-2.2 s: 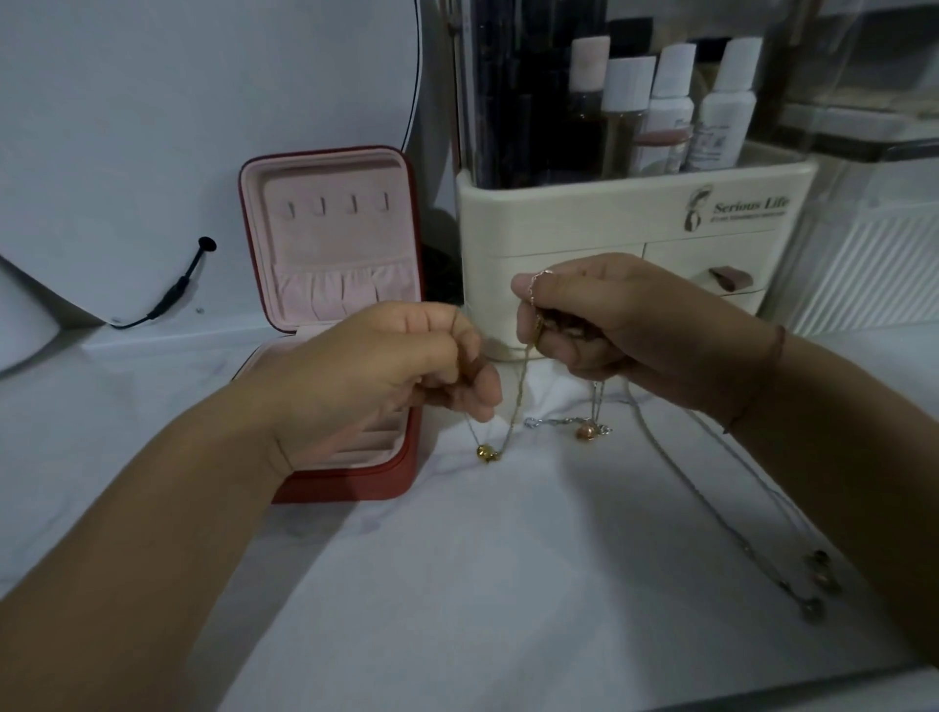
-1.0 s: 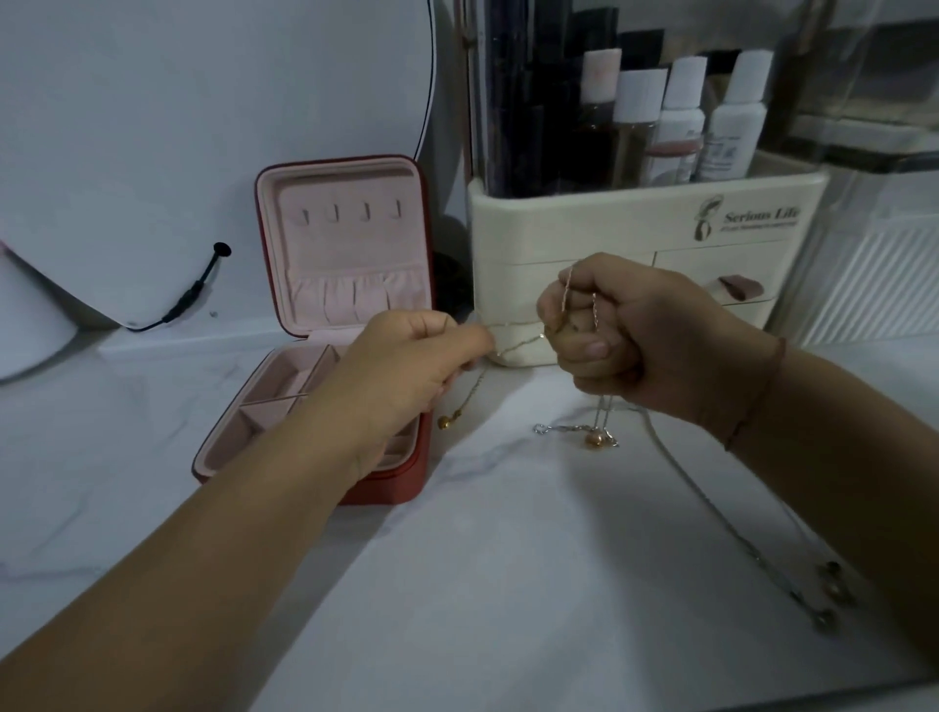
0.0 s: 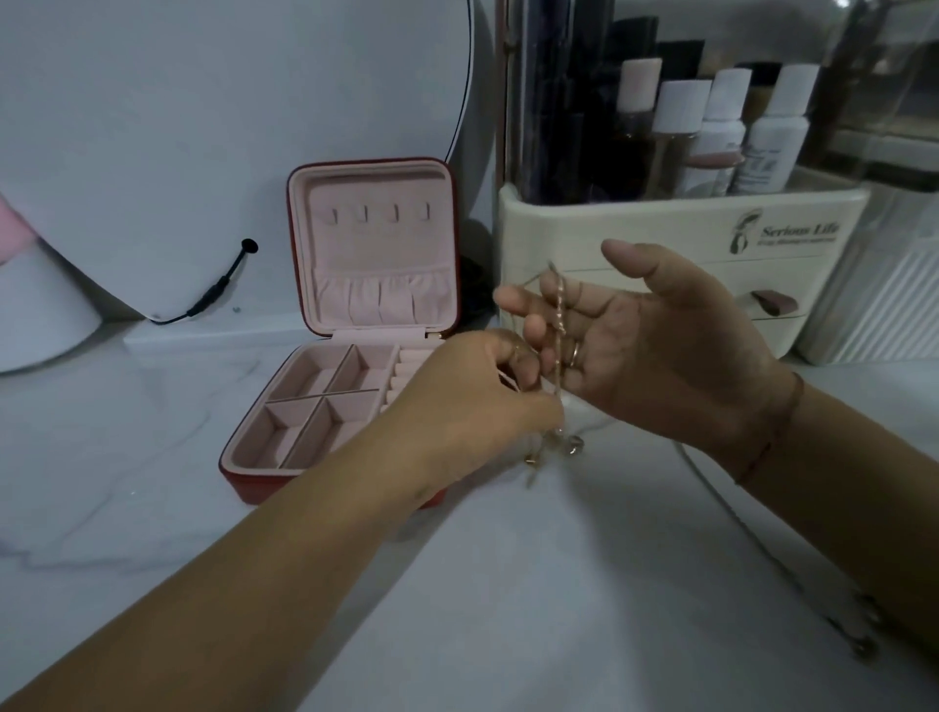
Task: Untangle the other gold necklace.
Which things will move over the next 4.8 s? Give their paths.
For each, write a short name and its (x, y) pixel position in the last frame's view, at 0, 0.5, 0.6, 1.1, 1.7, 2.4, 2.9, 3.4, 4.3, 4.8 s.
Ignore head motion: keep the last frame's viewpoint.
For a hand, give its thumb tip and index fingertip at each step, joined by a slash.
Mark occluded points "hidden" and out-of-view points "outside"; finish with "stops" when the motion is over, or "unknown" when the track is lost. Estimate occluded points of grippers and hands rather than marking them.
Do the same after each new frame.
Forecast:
gold necklace with bead pendant: (534, 411) (534, 373) (534, 372) (524, 385) (523, 307) (516, 331) (547, 362) (544, 321) (466, 271) (436, 264)
thin shiny necklace with rose-gold pendant: (560, 367) (589, 380) (592, 380) (621, 377) (628, 367) (634, 364) (635, 363) (637, 361) (640, 350) (632, 337)
left hand: (552, 408)/(533, 394) (532, 403)/(573, 401) (529, 407)/(573, 390) (522, 410)/(573, 374) (526, 307)/(563, 276) (532, 294)/(542, 322) (554, 358)/(561, 341) (545, 301)/(568, 330) (426, 251)/(446, 254) (362, 200)/(388, 193)
right hand: (597, 253)/(543, 289) (621, 243)/(566, 258) (618, 243)/(578, 262) (645, 228)/(540, 226) (644, 233)/(572, 221) (658, 221)/(585, 205) (661, 218)/(594, 198) (663, 215)/(600, 193) (683, 205)/(620, 179) (690, 201)/(606, 186)

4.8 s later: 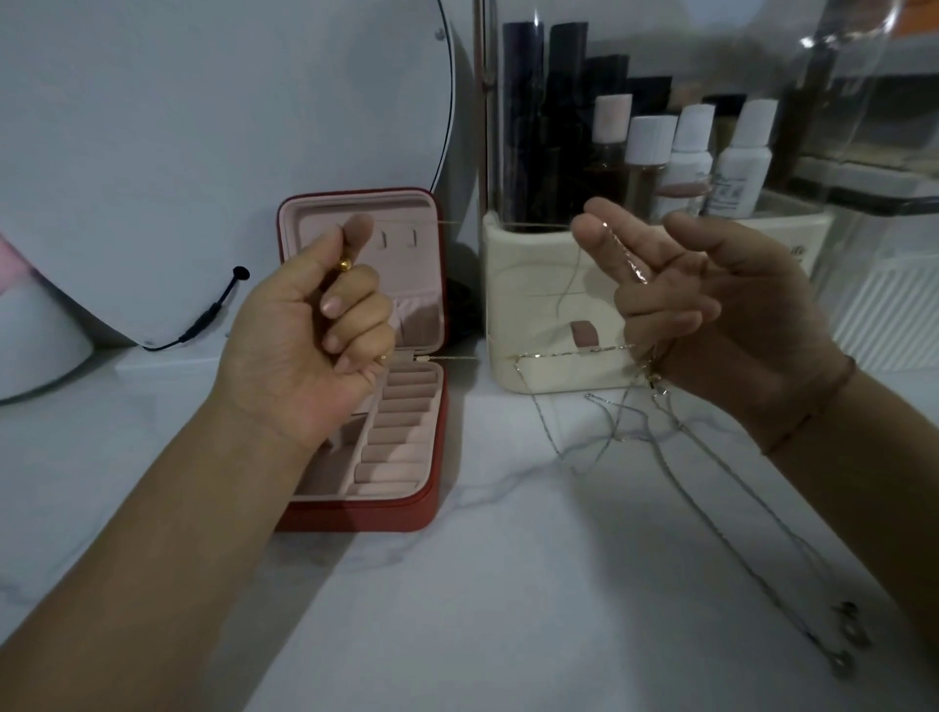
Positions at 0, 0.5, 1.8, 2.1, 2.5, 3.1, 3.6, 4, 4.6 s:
gold necklace with bead pendant: (418, 294) (402, 285) (469, 448) (482, 456) (489, 428) (506, 417) (493, 417) (507, 419) (508, 437)
thin shiny necklace with rose-gold pendant: (609, 360) (608, 351) (572, 434) (568, 442) (576, 434) (592, 401) (580, 418) (593, 407) (585, 435)
left hand: (347, 233)/(371, 228) (322, 217)/(347, 197) (446, 324)/(454, 316) (513, 357)/(530, 335) (526, 335)/(549, 363) (541, 412)/(551, 400) (507, 360)/(525, 378) (474, 312)/(483, 296) (520, 335)/(534, 334)
right hand: (656, 232)/(579, 217) (659, 232)/(573, 216) (558, 329)/(548, 346) (548, 343)/(534, 368) (554, 336)/(537, 350) (576, 284)/(557, 304) (569, 294)/(562, 340) (574, 287)/(565, 334) (558, 309)/(552, 357)

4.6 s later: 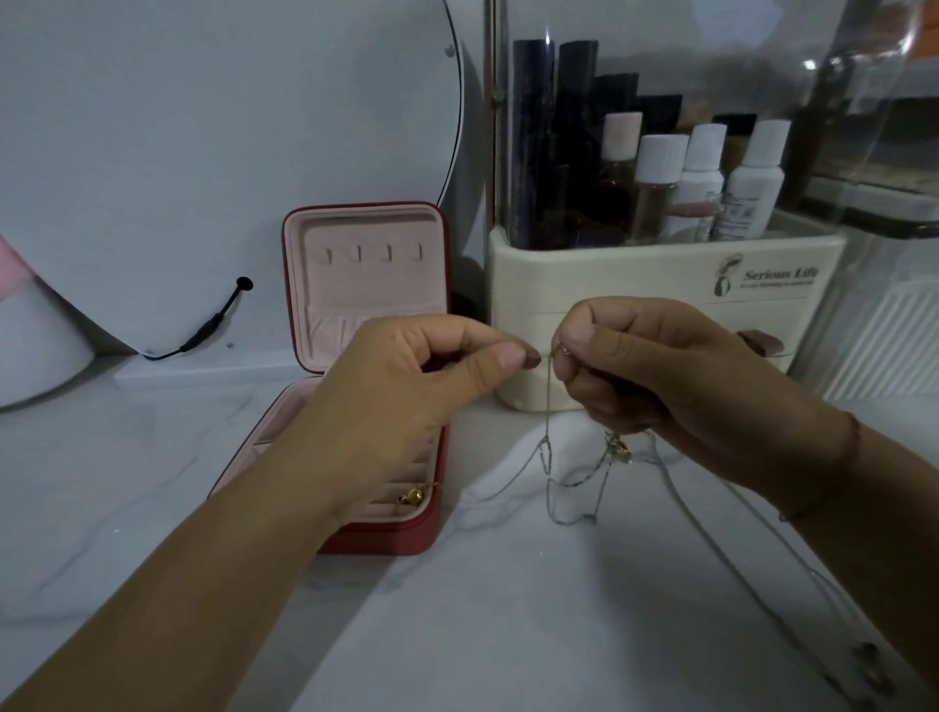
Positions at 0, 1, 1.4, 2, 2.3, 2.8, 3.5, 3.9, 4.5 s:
gold necklace with bead pendant: (514, 462) (553, 443) (569, 440) (546, 389) (540, 380) (546, 373) (548, 358) (530, 364) (509, 393)
thin shiny necklace with rose-gold pendant: (594, 462) (600, 429) (602, 433) (600, 426) (596, 424) (602, 396) (611, 386) (612, 403) (607, 406)
left hand: (528, 357)/(542, 356) (539, 396)/(576, 370) (565, 433)/(628, 423) (576, 426)/(507, 392) (567, 415)/(502, 390) (527, 394)/(538, 416) (484, 347)/(537, 375) (524, 379)/(576, 380) (492, 366)/(549, 308)
right hand: (567, 331)/(561, 380) (580, 319)/(574, 340) (571, 318)/(568, 335) (576, 321)/(571, 339) (580, 319)/(574, 336) (592, 301)/(594, 322) (594, 297)/(603, 321) (589, 306)/(601, 330) (584, 307)/(595, 334)

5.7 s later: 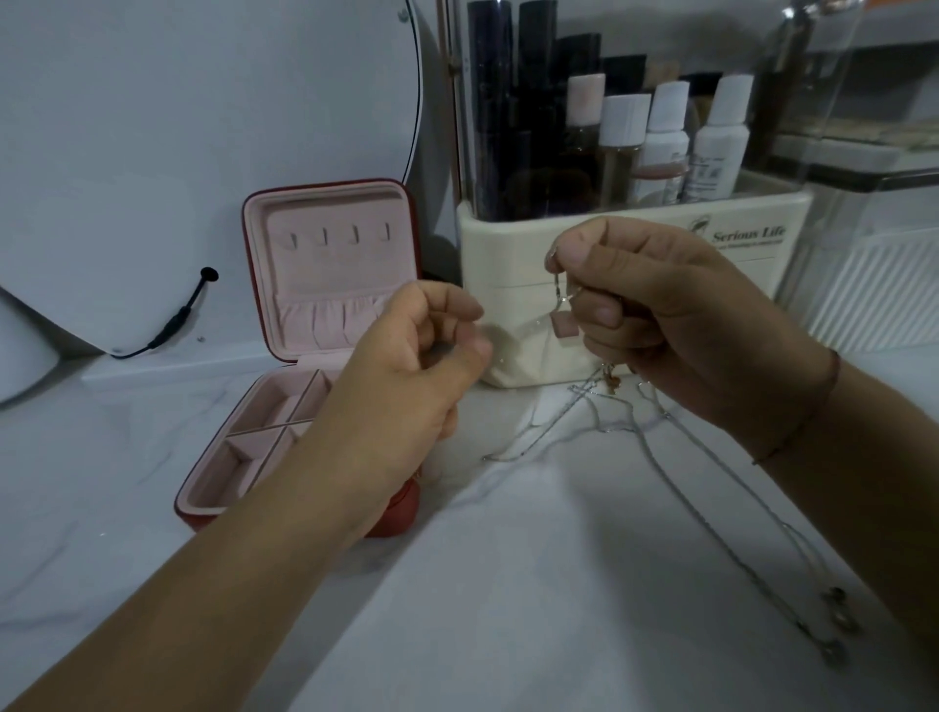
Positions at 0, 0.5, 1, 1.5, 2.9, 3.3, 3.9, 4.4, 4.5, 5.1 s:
gold necklace with bead pendant: (506, 360) (539, 400) (503, 375) (489, 373) (419, 460) (387, 428) (268, 452) (454, 505) (487, 496) (546, 457)
thin shiny necklace with rose-gold pendant: (584, 389) (586, 403) (584, 404) (599, 431) (555, 477) (567, 471) (545, 421) (575, 417) (583, 419) (601, 399)
left hand: (481, 344)/(494, 327) (569, 393)/(585, 343) (528, 348)/(516, 356) (480, 366)/(466, 336) (399, 469)/(403, 485) unknown
right hand: (573, 256)/(560, 276) (561, 264)/(548, 287) (570, 257)/(572, 281) (562, 291)/(562, 311) (525, 350)/(527, 361) (526, 354)/(534, 365) (524, 335)/(525, 348) (531, 318)/(517, 332) (536, 312)/(521, 330) (558, 278)/(547, 299)

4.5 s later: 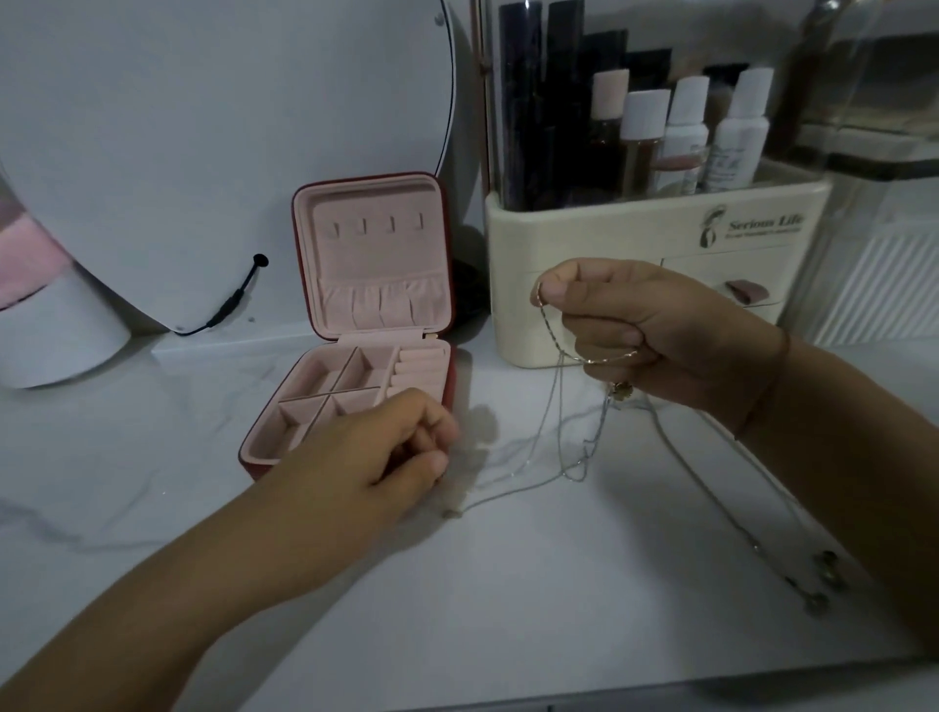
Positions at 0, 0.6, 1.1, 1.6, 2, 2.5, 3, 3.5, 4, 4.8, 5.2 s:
gold necklace with bead pendant: (506, 455) (555, 420) (503, 384) (425, 377) (359, 409) (261, 444) (378, 407) (517, 411) (534, 417) stops
thin shiny necklace with rose-gold pendant: (594, 389) (612, 370) (606, 350) (572, 328) (518, 268) (720, 266) (634, 405) (615, 432) (600, 331) (661, 459) (620, 441)
left hand: (440, 450)/(455, 450) (580, 371)/(564, 359) (508, 321)/(501, 344) (410, 339)/(403, 355) (338, 344)/(339, 364) (273, 335)/(290, 347) (409, 274)/(424, 305) (538, 304)/(526, 326) (509, 200)/(512, 224) (581, 283)/(575, 291) (603, 295)/(600, 295)
right hand: (555, 292)/(540, 308) (575, 262)/(565, 281) (571, 261)/(565, 278) (593, 237)/(577, 262) (605, 197)/(592, 232) (638, 155)/(628, 201) (543, 205)/(532, 244) (575, 240)/(538, 243) (660, 419)/(622, 408) (744, 608)/(760, 629) (715, 613)/(703, 591)

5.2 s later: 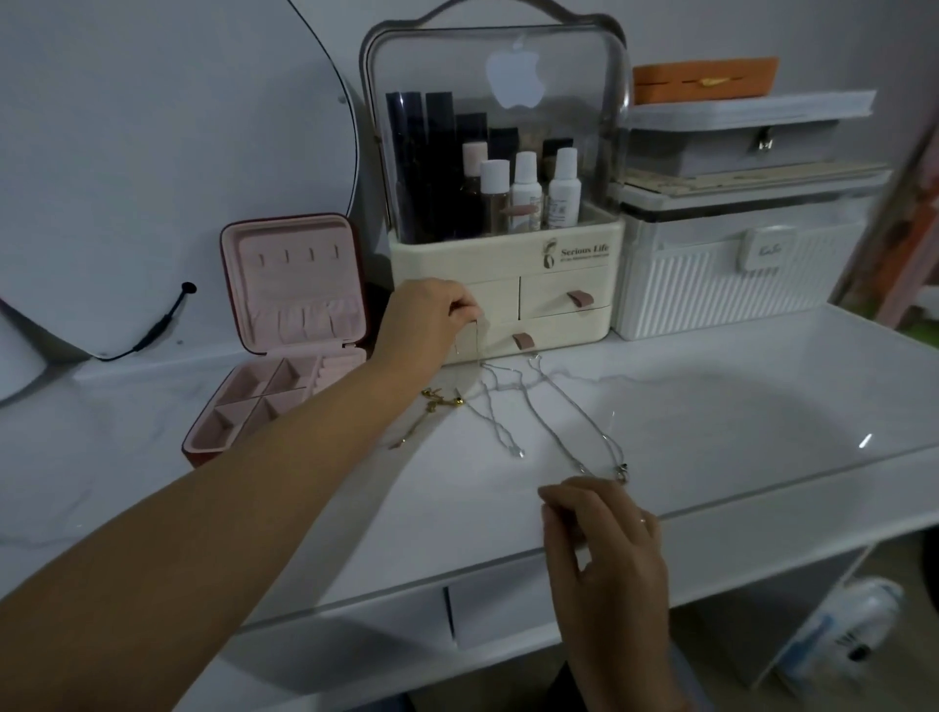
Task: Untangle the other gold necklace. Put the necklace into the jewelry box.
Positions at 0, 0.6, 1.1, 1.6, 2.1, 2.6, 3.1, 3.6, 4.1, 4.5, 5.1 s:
gold necklace with bead pendant: (436, 402) (436, 402) (436, 402) (436, 402) (439, 403) (437, 400) (433, 403) (395, 357) (274, 294) (283, 315) (263, 304)
thin shiny necklace with rose-gold pendant: (496, 411) (485, 392) (485, 393) (485, 392) (483, 393) (480, 394) (478, 395) (478, 395) (478, 395) hidden hidden
left hand: (477, 304)/(477, 305) (469, 324)/(474, 316) (466, 355)/(475, 345) (456, 356)/(473, 350) (435, 371)/(446, 362) (421, 390)/(432, 376) (431, 369)/(433, 351) (324, 255)/(327, 267) (220, 190)/(228, 202) (242, 237)/(227, 259) (223, 276)/(219, 285)
right hand: (545, 506)/(539, 494) (537, 513)/(533, 493) (531, 511)/(526, 497) (532, 507)/(529, 492) (471, 392)/(465, 376) (446, 380)/(452, 382) (428, 346)/(431, 362) (403, 235)/(402, 242) (256, 201)/(260, 207) (267, 233)/(275, 240) (271, 298)/(270, 299)

